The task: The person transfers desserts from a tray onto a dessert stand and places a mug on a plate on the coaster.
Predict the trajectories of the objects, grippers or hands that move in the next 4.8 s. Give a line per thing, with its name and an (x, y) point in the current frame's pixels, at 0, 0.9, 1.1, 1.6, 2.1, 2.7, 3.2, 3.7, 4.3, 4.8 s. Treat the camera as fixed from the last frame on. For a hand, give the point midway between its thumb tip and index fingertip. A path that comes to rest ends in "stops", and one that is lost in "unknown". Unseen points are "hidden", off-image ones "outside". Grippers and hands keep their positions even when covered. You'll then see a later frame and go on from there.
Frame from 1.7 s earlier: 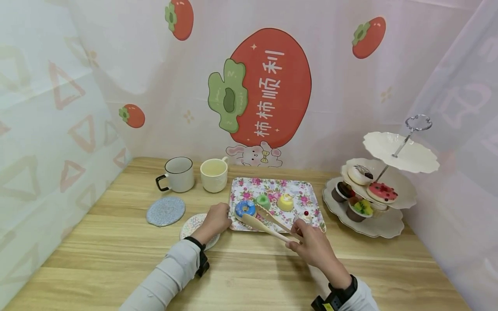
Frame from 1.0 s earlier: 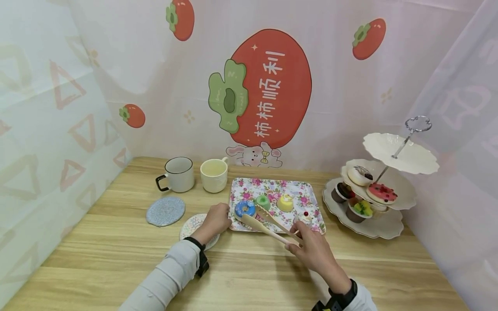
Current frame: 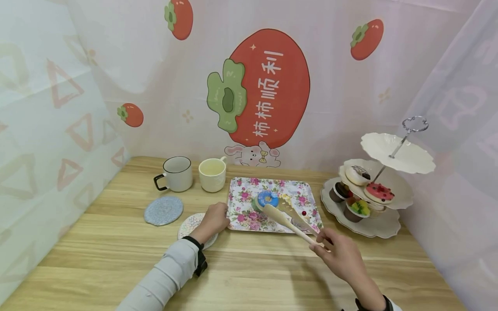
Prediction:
cream serving tongs: (296, 223) (339, 218) (346, 217) (362, 218) (380, 216) (401, 213) (417, 214) (421, 215) (426, 210) (419, 205)
blue frosted donut: (268, 200) (310, 186) (318, 186) (332, 185) (349, 181) (373, 178) (388, 178) (392, 178) (400, 178) (392, 178)
right hand: (311, 246) (356, 245) (363, 244) (381, 243) (400, 241) (423, 238) (440, 237) (446, 238) (448, 233) (441, 227)

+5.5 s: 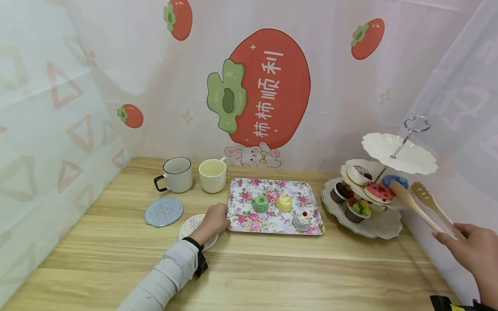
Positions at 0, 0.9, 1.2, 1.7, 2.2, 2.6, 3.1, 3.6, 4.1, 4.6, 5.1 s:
cream serving tongs: (424, 208) (410, 211) (389, 212) (370, 214) (351, 224) (336, 233) (330, 235) (330, 236) (330, 235) (330, 232) (337, 219)
white cake with cherry: (302, 221) (302, 221) (302, 221) (302, 221) (302, 221) (302, 221) (302, 221) (302, 220) (302, 220) (302, 217) (308, 202)
right hand: (445, 229) (431, 233) (409, 237) (389, 238) (366, 246) (352, 253) (345, 255) (344, 256) (344, 255) (346, 253) (356, 241)

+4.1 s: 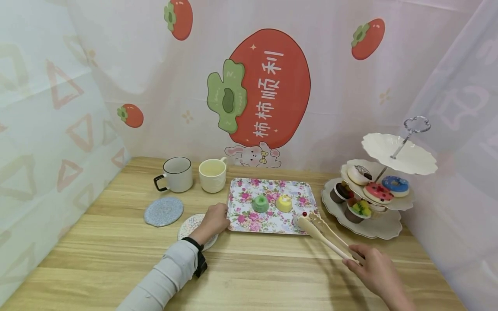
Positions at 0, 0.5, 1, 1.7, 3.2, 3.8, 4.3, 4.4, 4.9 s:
cream serving tongs: (329, 236) (329, 232) (337, 219) (346, 196) (397, 160) (407, 158) (408, 161) (408, 161) (404, 163)
white cake with cherry: (301, 220) (302, 217) (308, 202) (316, 176) (365, 136) (375, 138) (375, 142) stops
right hand: (344, 256) (346, 253) (355, 241) (367, 217) (420, 185) (431, 182) stops

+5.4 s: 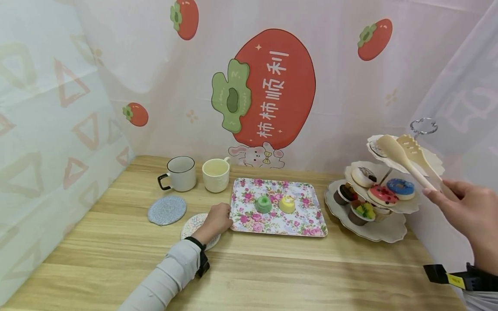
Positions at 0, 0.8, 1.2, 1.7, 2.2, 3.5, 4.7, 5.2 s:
cream serving tongs: (412, 163) (405, 165) (387, 171) (366, 180) (341, 188) (312, 216) (308, 219) (312, 215)
right hand: (436, 187) (428, 192) (408, 195) (382, 201) (358, 209) (325, 231) (322, 235) (326, 232)

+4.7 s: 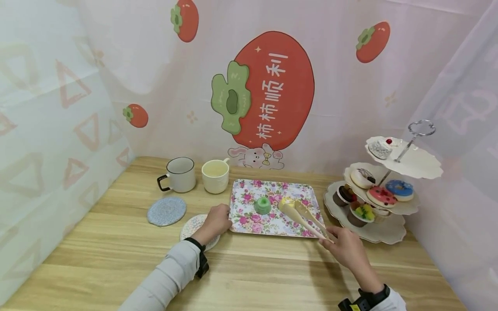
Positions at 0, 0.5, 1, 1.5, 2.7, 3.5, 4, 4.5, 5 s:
cream serving tongs: (307, 220) (311, 216) (320, 215) (308, 215) (326, 207) (329, 208) (331, 208) (325, 205) (318, 213)
small yellow cake: (286, 205) (288, 202) (288, 214) (288, 211) (297, 201) stops
right hand: (321, 237) (325, 234) (333, 232) (323, 231) (336, 225) (341, 225) (342, 224) (338, 221) (330, 227)

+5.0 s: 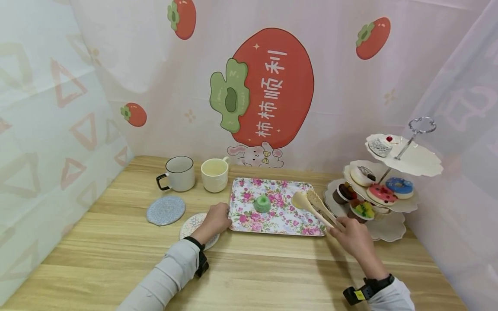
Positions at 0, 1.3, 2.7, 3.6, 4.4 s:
cream serving tongs: (318, 212) (326, 208) (387, 183) (434, 173) hidden
small yellow cake: (300, 200) (305, 193) (357, 163) (400, 148) hidden
right hand: (330, 226) (341, 225) (414, 210) (464, 195) unknown

